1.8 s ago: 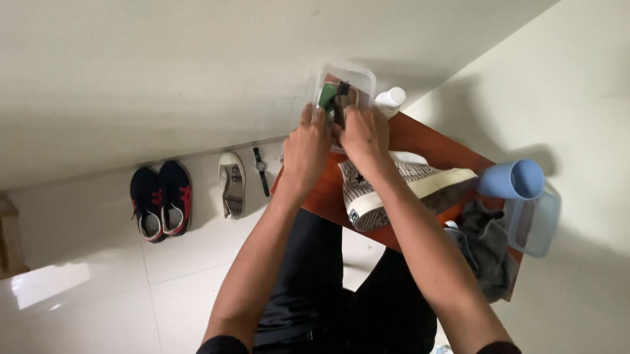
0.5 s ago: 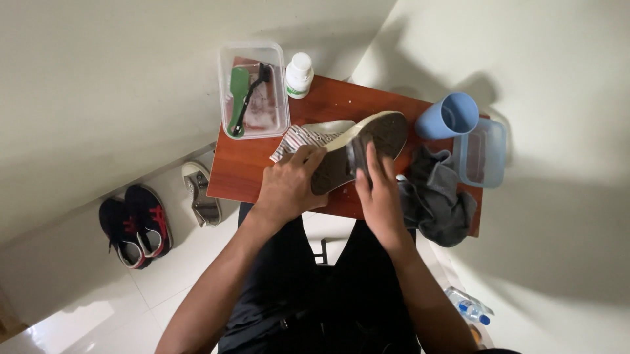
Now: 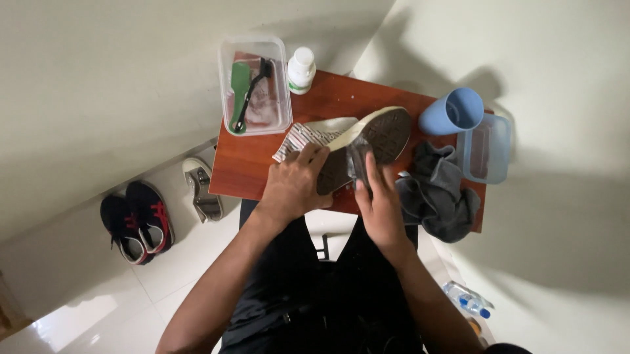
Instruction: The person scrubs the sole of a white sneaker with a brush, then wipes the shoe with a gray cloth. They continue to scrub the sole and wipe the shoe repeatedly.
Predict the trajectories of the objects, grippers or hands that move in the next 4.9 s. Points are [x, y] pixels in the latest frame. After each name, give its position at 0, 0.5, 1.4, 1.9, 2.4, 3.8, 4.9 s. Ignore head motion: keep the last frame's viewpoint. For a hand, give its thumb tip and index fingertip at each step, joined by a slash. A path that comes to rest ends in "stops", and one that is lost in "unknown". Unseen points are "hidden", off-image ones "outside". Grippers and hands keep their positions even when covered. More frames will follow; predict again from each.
dark brown scrub brush: [360, 161] [354, 175] [338, 162] [337, 157] [342, 166] [360, 150] [369, 156]
left hand: [331, 201]/[327, 152] [332, 202]/[326, 153] [327, 198]/[319, 161] [327, 201]/[317, 160] [332, 200]/[319, 162] [331, 199]/[317, 157] [328, 182]/[327, 153]
right hand: [359, 182]/[369, 151] [352, 191]/[361, 159] [333, 178]/[342, 149] [333, 175]/[341, 143] [340, 180]/[346, 148] [358, 163]/[364, 134] [360, 167]/[374, 138]

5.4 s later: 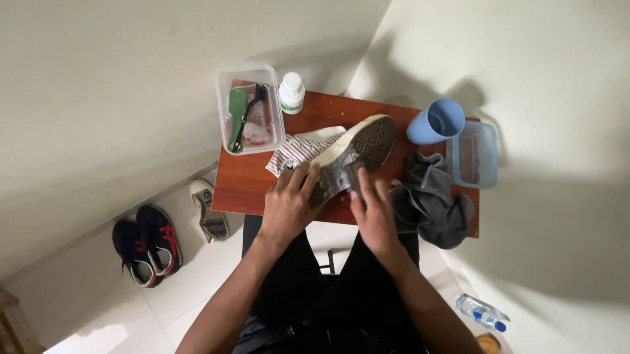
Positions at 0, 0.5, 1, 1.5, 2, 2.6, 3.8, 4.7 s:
striped white high-top sneaker: [335, 156] [336, 158] [331, 157] [335, 172] [342, 179] [340, 180] stops
dark brown scrub brush: [356, 181] [360, 178] [353, 162] [360, 158] [372, 182] [365, 201] [360, 192] [359, 176]
left hand: [324, 196]/[319, 165] [320, 201]/[319, 166] [321, 200]/[319, 167] [319, 213]/[312, 175] [320, 221]/[311, 178] [328, 223]/[318, 189] stops
right hand: [354, 195]/[361, 168] [355, 191]/[363, 164] [347, 177]/[357, 150] [355, 173]/[365, 144] [366, 195]/[375, 165] [361, 213]/[368, 184] [357, 203]/[365, 175] [356, 185]/[364, 156]

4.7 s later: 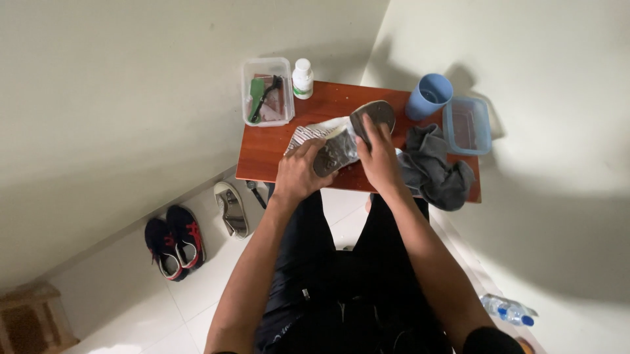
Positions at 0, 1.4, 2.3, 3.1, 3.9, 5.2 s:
dark brown scrub brush: [361, 130] [333, 137] [353, 169] [352, 148] [353, 125] [369, 160]
right hand: [358, 138]/[364, 113] [331, 147]/[333, 124] [350, 179]/[354, 153] [349, 157]/[355, 133] [349, 135]/[354, 110] [366, 169]/[372, 145]

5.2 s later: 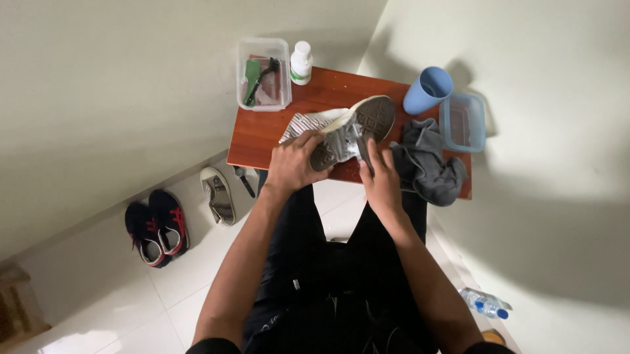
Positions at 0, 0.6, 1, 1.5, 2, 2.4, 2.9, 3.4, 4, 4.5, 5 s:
dark brown scrub brush: [366, 153] [358, 136] [354, 124] [361, 152] [346, 147] [330, 129] [340, 141] [354, 158] [357, 162] [355, 143] [354, 128]
right hand: [363, 162]/[370, 138] [355, 146]/[362, 121] [350, 133]/[356, 110] [357, 162]/[365, 137] [344, 155]/[348, 130] [327, 139]/[331, 115] [336, 150]/[342, 125] [348, 167]/[357, 143] [353, 172]/[361, 148] [353, 152]/[359, 126] [352, 135]/[358, 111]

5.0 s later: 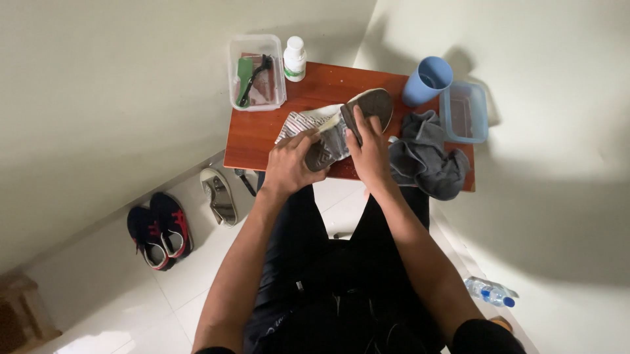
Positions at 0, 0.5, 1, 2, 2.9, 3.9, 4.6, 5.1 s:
dark brown scrub brush: [351, 123] [354, 127] [352, 127] [364, 149] [352, 130] [364, 142] [351, 132] [362, 123]
right hand: [349, 130]/[354, 105] [349, 133]/[356, 109] [350, 135]/[355, 110] [359, 159]/[369, 135] [348, 139]/[356, 115] [359, 151]/[367, 127] [349, 140]/[355, 115] [359, 136]/[364, 108]

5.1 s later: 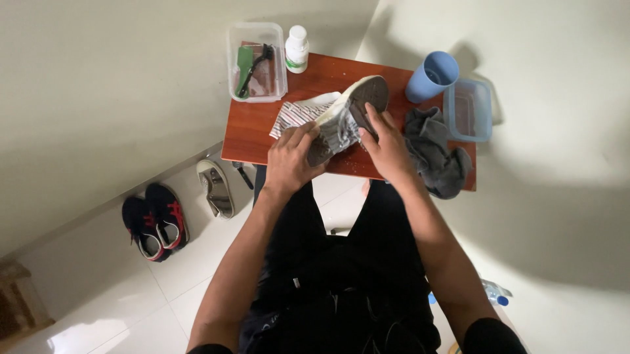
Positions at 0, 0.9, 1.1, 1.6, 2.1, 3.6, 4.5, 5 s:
dark brown scrub brush: [363, 119] [357, 129] [361, 139] [356, 128] [334, 119] [346, 127] [357, 122] [336, 100]
right hand: [361, 132]/[366, 103] [359, 145]/[353, 119] [364, 152]/[362, 125] [353, 142]/[356, 115] [331, 132]/[335, 103] [340, 140]/[347, 113] [362, 120]/[368, 102] [333, 109]/[350, 79]

